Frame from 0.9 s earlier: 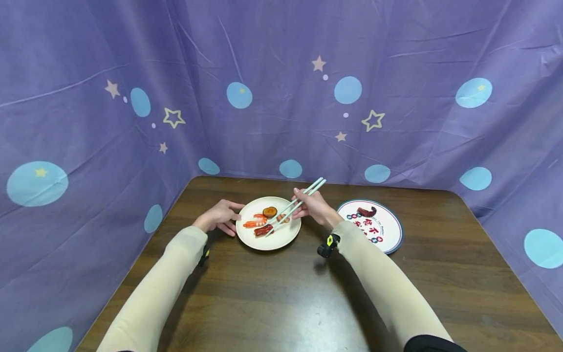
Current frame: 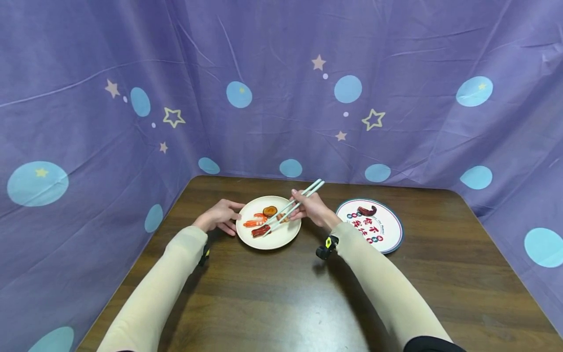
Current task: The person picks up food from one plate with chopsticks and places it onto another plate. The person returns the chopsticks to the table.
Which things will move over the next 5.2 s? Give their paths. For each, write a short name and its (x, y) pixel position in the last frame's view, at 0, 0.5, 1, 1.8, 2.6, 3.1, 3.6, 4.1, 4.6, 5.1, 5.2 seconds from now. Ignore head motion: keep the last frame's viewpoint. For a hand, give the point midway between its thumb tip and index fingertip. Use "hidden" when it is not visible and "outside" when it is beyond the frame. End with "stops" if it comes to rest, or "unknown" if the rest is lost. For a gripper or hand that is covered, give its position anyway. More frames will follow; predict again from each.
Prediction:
pair of pale green chopsticks: (294, 208) (296, 208) (299, 206) (314, 204) (333, 201) (345, 201) (358, 200) (369, 202) (374, 203) (380, 202) (382, 202)
right hand: (285, 196) (285, 196) (290, 195) (308, 192) (326, 191) (339, 191) (353, 190) (362, 193) (368, 193) (375, 192) (377, 192)

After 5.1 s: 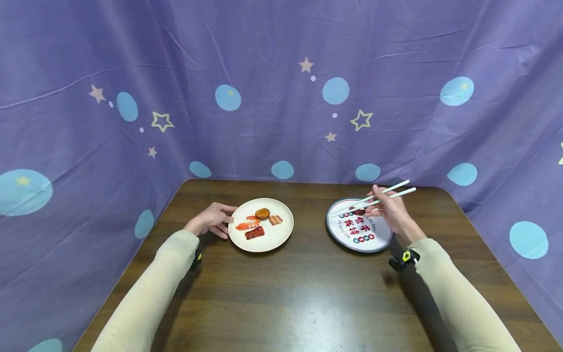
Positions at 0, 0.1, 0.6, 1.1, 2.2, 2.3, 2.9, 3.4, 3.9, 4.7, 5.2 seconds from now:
pair of pale green chopsticks: (370, 201) (373, 201) (387, 203) (396, 202) (392, 206) (391, 205) (392, 207) (390, 206) (389, 204) (387, 199) (386, 195)
right hand: (365, 191) (367, 191) (379, 193) (392, 192) (387, 197) (385, 197) (384, 197) (383, 197) (381, 195) (381, 189) (380, 185)

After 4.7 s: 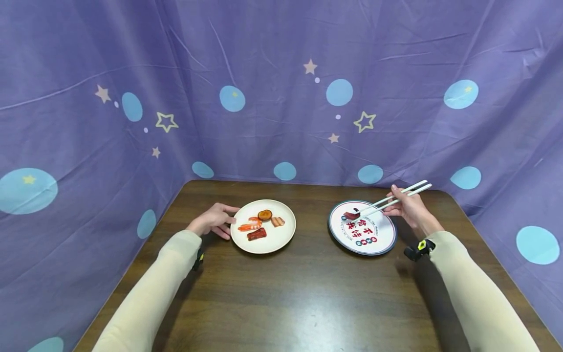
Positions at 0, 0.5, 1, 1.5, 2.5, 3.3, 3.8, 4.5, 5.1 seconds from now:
pair of pale green chopsticks: (390, 201) (389, 197) (386, 198) (382, 195) (366, 191) (345, 193) (335, 193) (319, 194) (306, 198)
dark red curled octopus tentacle: (353, 215) (352, 212) (350, 212) (346, 210) (330, 210) (313, 213) (302, 214) (289, 217) (278, 223)
right hand: (384, 191) (383, 187) (381, 186) (376, 185) (359, 183) (339, 182) (329, 182) (313, 183) (299, 188)

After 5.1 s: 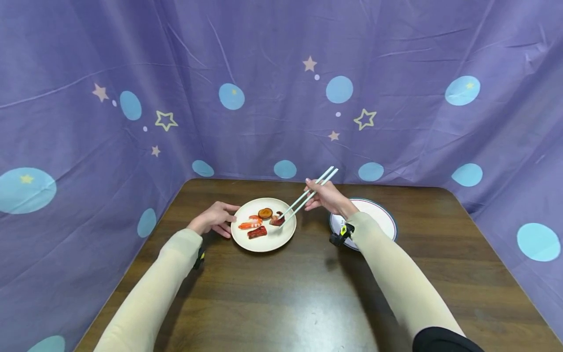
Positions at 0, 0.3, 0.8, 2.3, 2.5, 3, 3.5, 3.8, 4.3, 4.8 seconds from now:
pair of pale green chopsticks: (306, 197) (301, 201) (299, 205) (302, 204) (308, 200) (318, 201) (327, 208) (333, 211) (330, 225) (323, 247)
dark red curled octopus tentacle: (278, 221) (274, 227) (272, 232) stops
right hand: (299, 186) (294, 191) (290, 195) (294, 194) (300, 190) (309, 191) (317, 198) (320, 206) (313, 225) (304, 246)

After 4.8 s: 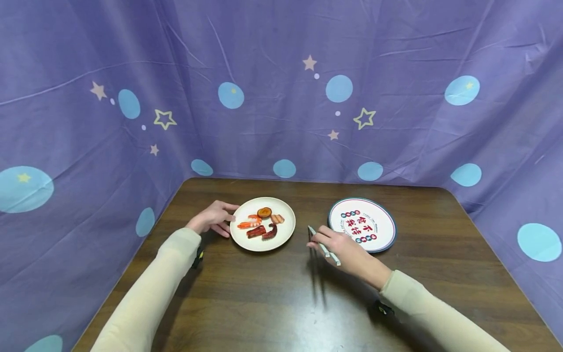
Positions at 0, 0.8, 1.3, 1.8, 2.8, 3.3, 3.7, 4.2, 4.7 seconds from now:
pair of pale green chopsticks: (323, 246) (313, 266) (312, 267) (312, 267) (310, 269) (316, 267) stops
right hand: (304, 246) (306, 269) (305, 269) (307, 271) (305, 271) (308, 268) stops

